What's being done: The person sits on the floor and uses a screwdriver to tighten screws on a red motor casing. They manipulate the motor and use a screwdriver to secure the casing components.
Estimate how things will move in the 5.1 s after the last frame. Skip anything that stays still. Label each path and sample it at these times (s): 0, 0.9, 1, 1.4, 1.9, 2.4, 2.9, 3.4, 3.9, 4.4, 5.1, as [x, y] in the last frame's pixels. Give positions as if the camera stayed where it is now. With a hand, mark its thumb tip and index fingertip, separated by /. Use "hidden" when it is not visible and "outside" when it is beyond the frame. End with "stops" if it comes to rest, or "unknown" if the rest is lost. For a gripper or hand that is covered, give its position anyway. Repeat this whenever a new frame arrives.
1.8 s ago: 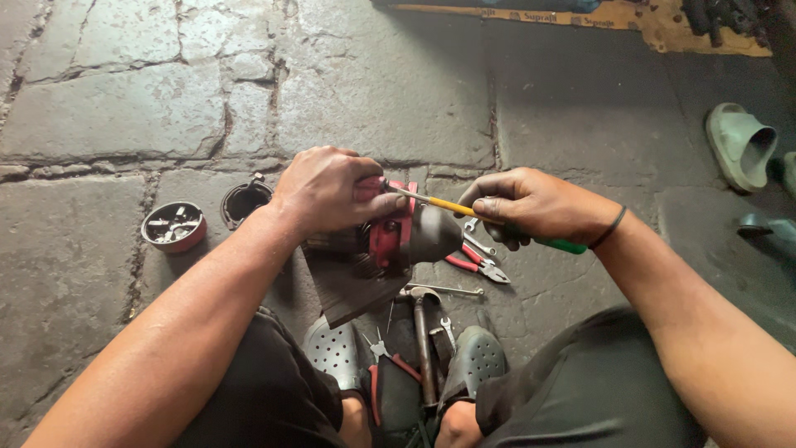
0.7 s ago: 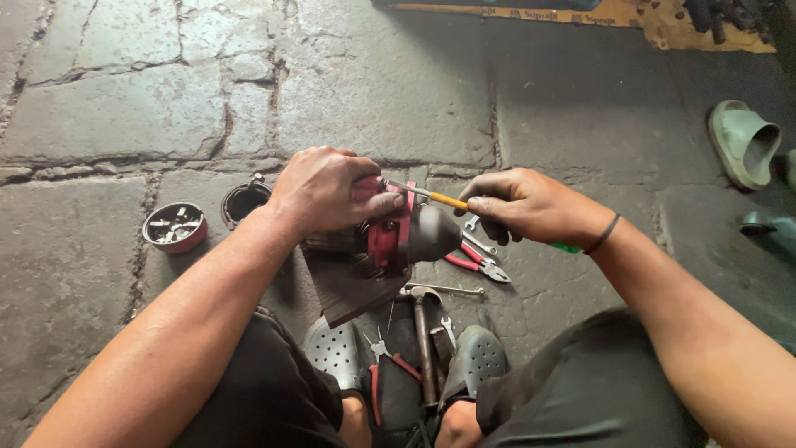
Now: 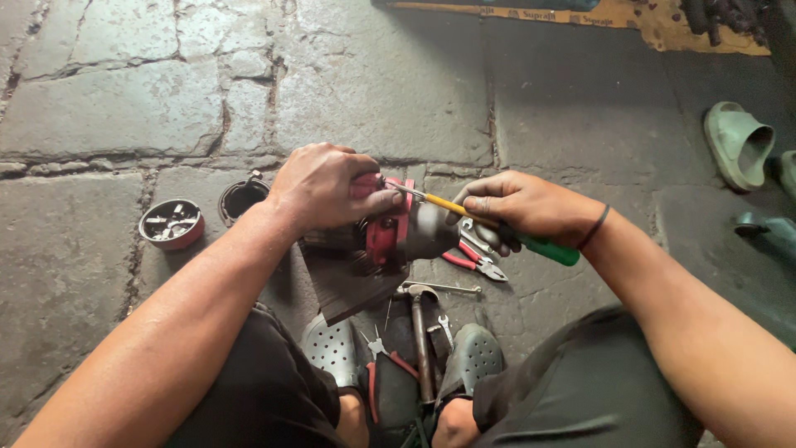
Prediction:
screwdriver with yellow shaft and green handle: [473, 215] [471, 198] [471, 205] [471, 208] [461, 201] [468, 201] [463, 204] [455, 197] stops
right hand: [465, 202]/[454, 222] [472, 193]/[463, 205] [470, 195]/[461, 208] [468, 195]/[464, 210] [463, 196]/[460, 201] [468, 197]/[457, 208] [461, 198]/[452, 213] [457, 201]/[452, 195] [463, 198]/[455, 210] stops

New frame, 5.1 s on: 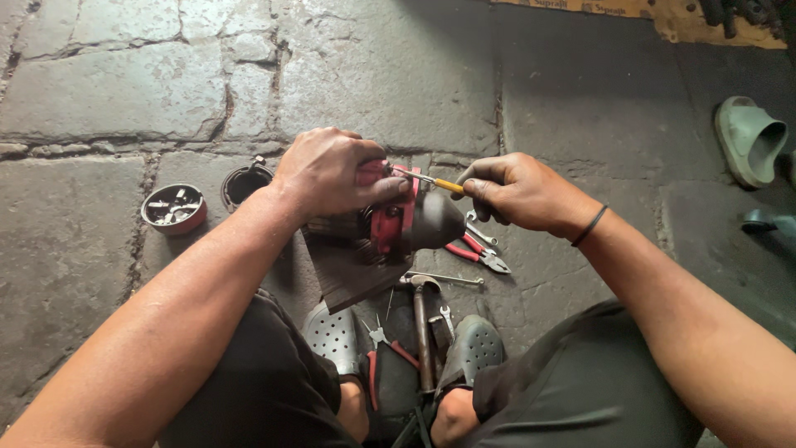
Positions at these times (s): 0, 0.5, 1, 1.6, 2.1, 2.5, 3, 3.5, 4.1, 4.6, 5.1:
right hand: [469, 184]/[460, 198] [462, 192]/[466, 177] [467, 181]/[461, 196] [466, 182]/[461, 191] [465, 182]/[460, 190] [461, 187]/[469, 178] [465, 179]/[459, 195] [465, 181]/[459, 196] [465, 180]/[461, 192] stops

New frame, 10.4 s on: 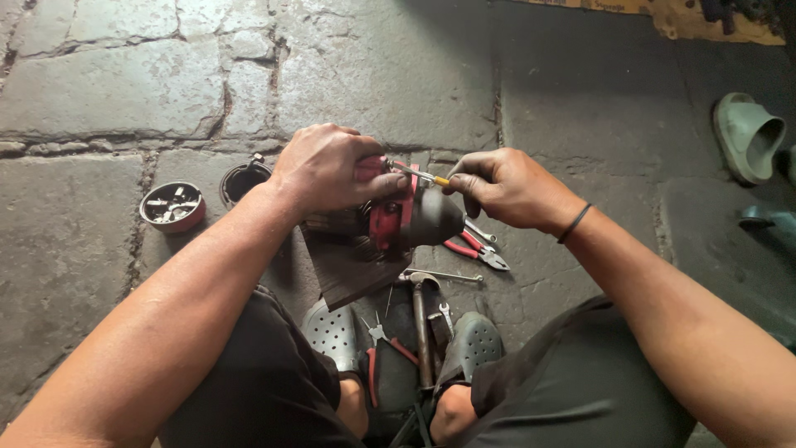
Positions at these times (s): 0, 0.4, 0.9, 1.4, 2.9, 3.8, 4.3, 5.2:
screwdriver with yellow shaft and green handle: [449, 183] [460, 178] [451, 185] [452, 181] [458, 170] [421, 148] [421, 146] [464, 163]
long dark metal screw: [389, 163] [389, 163] [389, 163] [389, 163] [389, 163] [391, 165] [392, 165] [407, 170]
left hand: [402, 184]/[360, 174] [404, 181]/[363, 172] [403, 183]/[359, 175] [403, 183]/[365, 172] [403, 182]/[366, 172] [395, 197]/[373, 169] [394, 198]/[370, 170] [402, 189]/[386, 163]
right hand: [452, 179]/[450, 192] [454, 188]/[464, 177] [454, 177]/[448, 194] [452, 186]/[457, 180] [440, 183]/[454, 178] [396, 168]/[409, 158] [401, 166]/[415, 154] [425, 173]/[425, 175]

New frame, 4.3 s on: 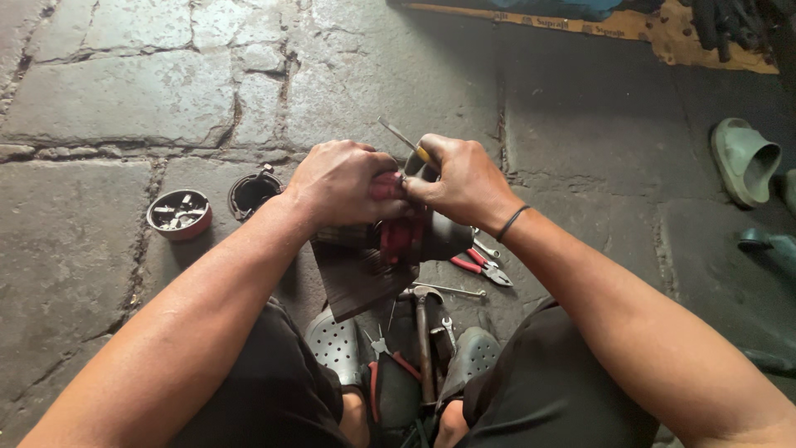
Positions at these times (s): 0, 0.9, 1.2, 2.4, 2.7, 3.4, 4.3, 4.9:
screwdriver with yellow shaft and green handle: [429, 161] [471, 179] [483, 182] [462, 198] [466, 197] [471, 207] [455, 175] [453, 181]
long dark metal screw: [400, 179] [415, 184] [421, 177] [415, 187] [421, 184] [425, 192] [419, 200] [407, 207]
left hand: [402, 211]/[379, 183] [411, 203]/[395, 176] [407, 192]/[404, 165] [402, 186]/[406, 170] [398, 212]/[403, 146] [408, 189]/[414, 166] [409, 187]/[406, 182] [401, 208]/[402, 191]
right hand: [410, 180]/[423, 168] [433, 187]/[432, 188] [443, 177]/[445, 183] [423, 190]/[426, 194] [432, 186]/[432, 192] [435, 189]/[434, 197] [418, 194]/[417, 170] [416, 206]/[419, 189]

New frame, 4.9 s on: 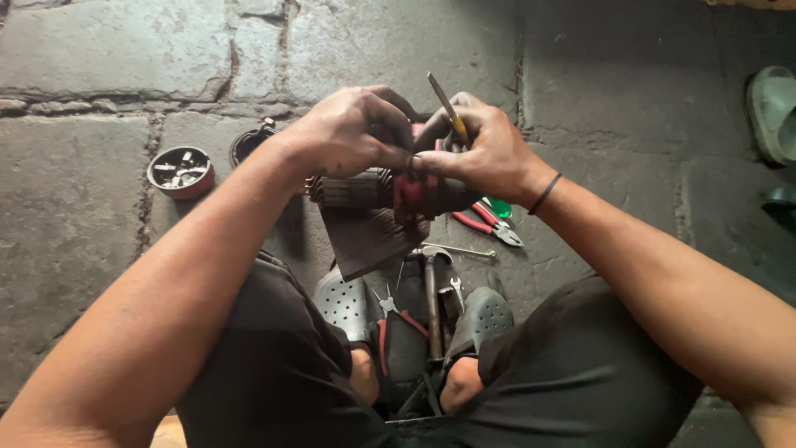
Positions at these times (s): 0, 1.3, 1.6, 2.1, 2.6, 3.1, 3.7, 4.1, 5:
screwdriver with yellow shaft and green handle: [464, 137] [569, 326] [564, 344] outside [499, 180] [492, 181] [486, 182] [488, 169] [503, 166]
motor with red casing: [405, 189] [418, 182] [404, 170] stops
long dark metal screw: [413, 165] hidden [540, 314] hidden hidden hidden hidden hidden hidden
left hand: [407, 165]/[408, 148] [403, 187]/[403, 123] [383, 175]/[381, 121] [388, 156]/[386, 122] [375, 152]/[381, 122] [376, 155]/[378, 129] [381, 161]/[383, 128] stops
right hand: [423, 163]/[427, 146] [557, 309]/[556, 316] [560, 321]/[559, 324] [789, 168]/[785, 149] [498, 190]/[491, 186] [494, 183]/[481, 183] [489, 180]/[485, 187] [479, 145]/[519, 189] [516, 177]/[506, 163]

